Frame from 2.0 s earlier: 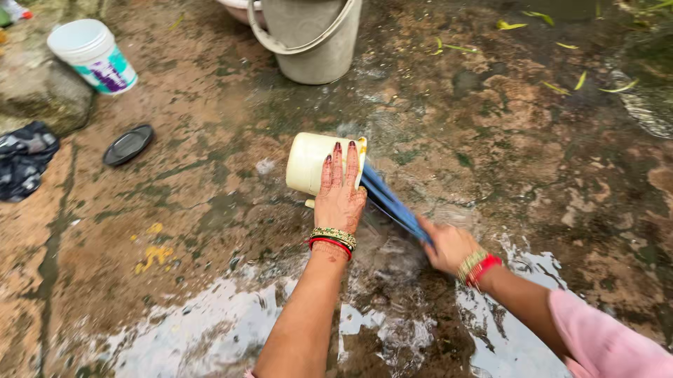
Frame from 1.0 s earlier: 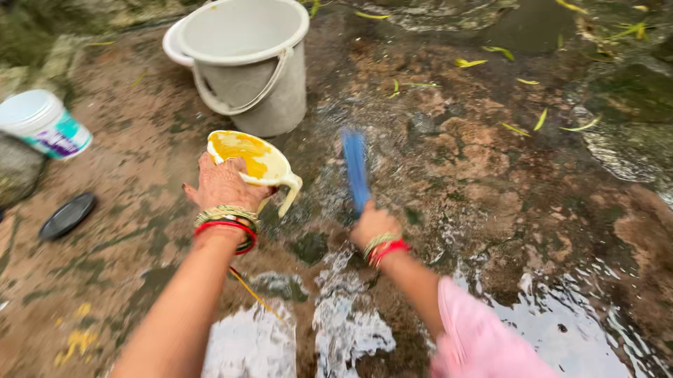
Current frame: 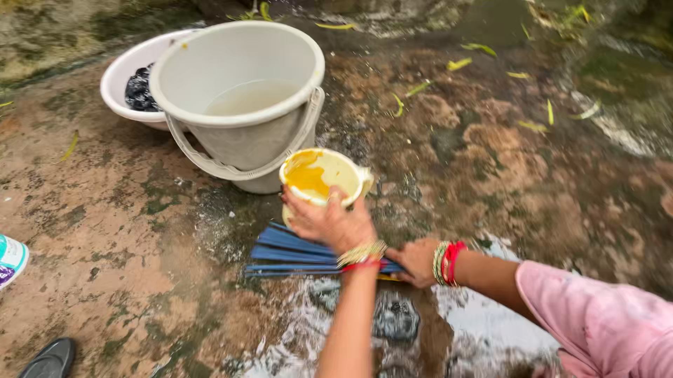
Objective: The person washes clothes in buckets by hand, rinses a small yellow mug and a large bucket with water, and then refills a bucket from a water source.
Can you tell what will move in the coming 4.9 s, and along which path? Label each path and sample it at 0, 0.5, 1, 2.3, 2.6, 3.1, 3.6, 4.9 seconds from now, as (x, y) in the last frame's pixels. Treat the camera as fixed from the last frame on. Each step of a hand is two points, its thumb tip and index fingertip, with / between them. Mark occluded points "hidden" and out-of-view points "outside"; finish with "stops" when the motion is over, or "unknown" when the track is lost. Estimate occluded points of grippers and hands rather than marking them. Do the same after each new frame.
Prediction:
cream plastic mug with yellow stains: (322, 186) (349, 157) (363, 56) (267, 112) (245, 29) (390, 109) (386, 121) (436, 92)
blue stick broom: (310, 257) (393, 175) (374, 131) (390, 134) (386, 158) (387, 198) (437, 139) (546, 147)
left hand: (358, 191)/(344, 197) (371, 182)/(350, 171) (382, 81)/(358, 61) (282, 110)/(256, 105) (268, 29)/(234, 26) (400, 101)/(385, 93) (409, 128)/(410, 120) (461, 92)/(457, 80)
right hand: (401, 273)/(403, 259) (432, 188)/(425, 177) (397, 150)/(400, 145) (410, 161)/(415, 155) (425, 180)/(423, 167) (451, 207)/(443, 195) (479, 167)/(479, 159) (488, 157)/(501, 161)

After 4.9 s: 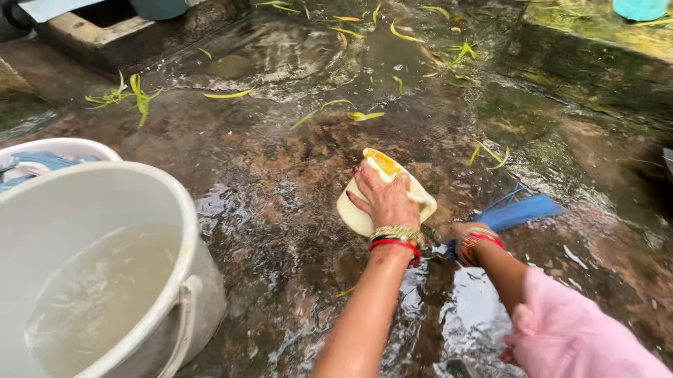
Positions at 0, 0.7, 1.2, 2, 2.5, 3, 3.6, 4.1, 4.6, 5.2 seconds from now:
cream plastic mug with yellow stains: (381, 195) (371, 170) (341, 149) (118, 303) (174, 279) (115, 250) (219, 104) (405, 97) (443, 90) (438, 51)
blue stick broom: (510, 215) (439, 153) (366, 185) (253, 156) (283, 164) (302, 155) (342, 123) (447, 121) (521, 133) (444, 74)
left hand: (413, 193)/(405, 178) (395, 181)/(386, 165) (364, 153)/(345, 147) (158, 275)/(113, 265) (186, 282)/(155, 283) (145, 241)/(101, 251) (251, 102)/(215, 101) (410, 83)/(387, 72) (474, 79)/(468, 65) (454, 57)/(441, 46)
right hand: (450, 232)/(463, 231) (428, 199)/(425, 196) (366, 189)/(364, 183) (258, 170)/(265, 168) (287, 171)/(293, 178) (309, 167)/(313, 168) (346, 148)/(351, 136) (448, 143)/(460, 135) (460, 163)/(473, 158) (442, 119)/(456, 114)

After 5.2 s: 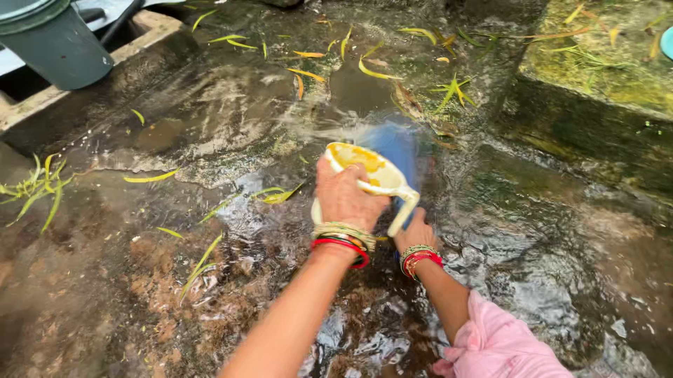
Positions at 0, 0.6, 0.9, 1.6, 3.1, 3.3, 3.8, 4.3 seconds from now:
cream plastic mug with yellow stains: (361, 185) (343, 166) (353, 142) (313, 143) (296, 114) (312, 121) (339, 106) (358, 88)
blue stick broom: (397, 168) (433, 179) (397, 194) (367, 166) (369, 140) (418, 148) (443, 110) (406, 83)
left hand: (386, 194)/(365, 178) (371, 172)/(358, 153) (378, 145)/(365, 130) (341, 162)/(333, 146) (329, 119)/(326, 101) (340, 125)/(338, 101) (365, 112)/(352, 90) (384, 105)/(377, 73)
right hand: (397, 230)/(417, 220) (425, 222)/(443, 213) (408, 218)/(410, 195) (383, 194)/(385, 165) (401, 177)/(400, 153) (409, 201)/(426, 183) (457, 164)/(464, 140) (435, 126)/(436, 100)

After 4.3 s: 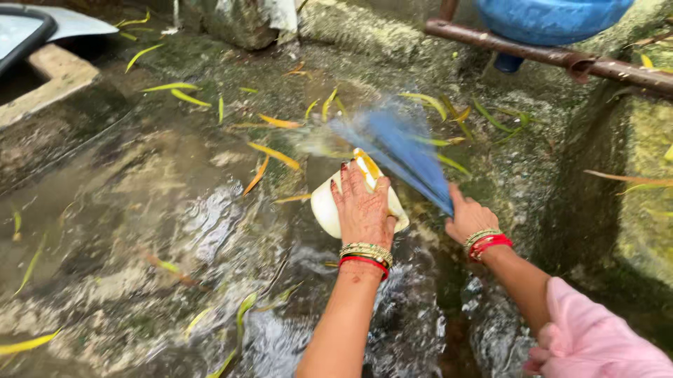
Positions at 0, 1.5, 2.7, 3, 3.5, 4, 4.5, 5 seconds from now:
cream plastic mug with yellow stains: (355, 196) (341, 193) hidden hidden hidden hidden hidden (117, 343)
blue stick broom: (410, 165) (394, 164) outside outside outside outside outside (249, 180)
left hand: (391, 220)/(382, 179) (374, 216)/(364, 179) unknown
right hand: (447, 223)/(447, 188) (442, 210)/(432, 179) outside outside outside outside outside (280, 242)/(271, 192)

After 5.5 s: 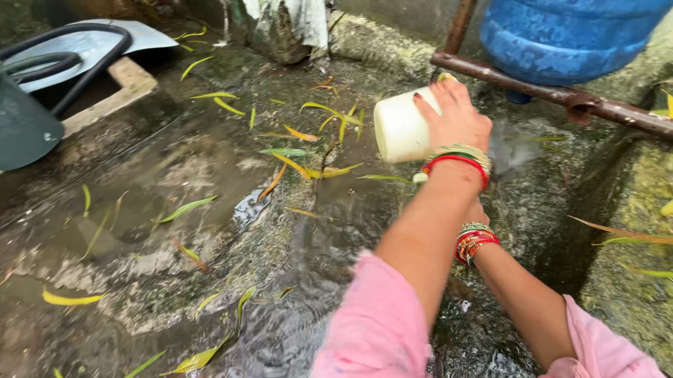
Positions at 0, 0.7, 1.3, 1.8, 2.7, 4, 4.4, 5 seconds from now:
cream plastic mug with yellow stains: (417, 122) (327, 180) (289, 205) (280, 205) (279, 215) (190, 329) (127, 370) (181, 328)
blue stick broom: (389, 188) (514, 187) (445, 164) (404, 154) (371, 205) (324, 255) (348, 259) (451, 276)
left hand: (468, 115)/(456, 94) (328, 179)/(301, 158) (291, 208)/(267, 189) (283, 211)/(257, 192) (308, 221)/(262, 200) (227, 340)/(198, 330) outside (213, 326)/(188, 324)
right hand: (441, 209)/(461, 195) (467, 222)/(503, 215) (410, 204)/(424, 204) (403, 202)/(414, 186) (412, 252)/(403, 214) (331, 318)/(340, 279) (354, 327)/(366, 289) (472, 344)/(484, 305)

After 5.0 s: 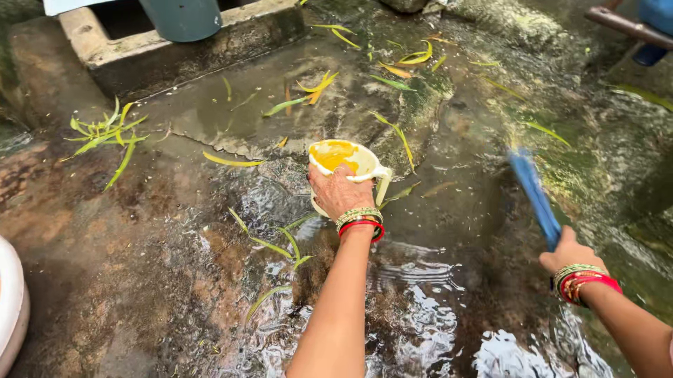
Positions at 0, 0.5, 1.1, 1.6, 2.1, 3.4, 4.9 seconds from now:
cream plastic mug with yellow stains: (345, 172) (338, 183) (339, 180) (322, 186) (256, 193) (276, 199) (163, 232)
blue stick broom: (538, 205) (409, 204) (486, 187) (459, 207) (332, 263) (503, 186) (314, 289)
left hand: (370, 176)/(350, 171) (363, 193)/(346, 186) (352, 191)/(331, 169) (345, 202)/(329, 195) (278, 194)/(251, 179) (287, 197)/(252, 180) (178, 241)/(123, 225)
right hand: (547, 258)/(563, 233) (414, 256)/(420, 224) (459, 224)/(474, 219) (431, 254)/(458, 238) (347, 324)/(346, 276) (491, 228)/(502, 213) (376, 291)/(359, 270)

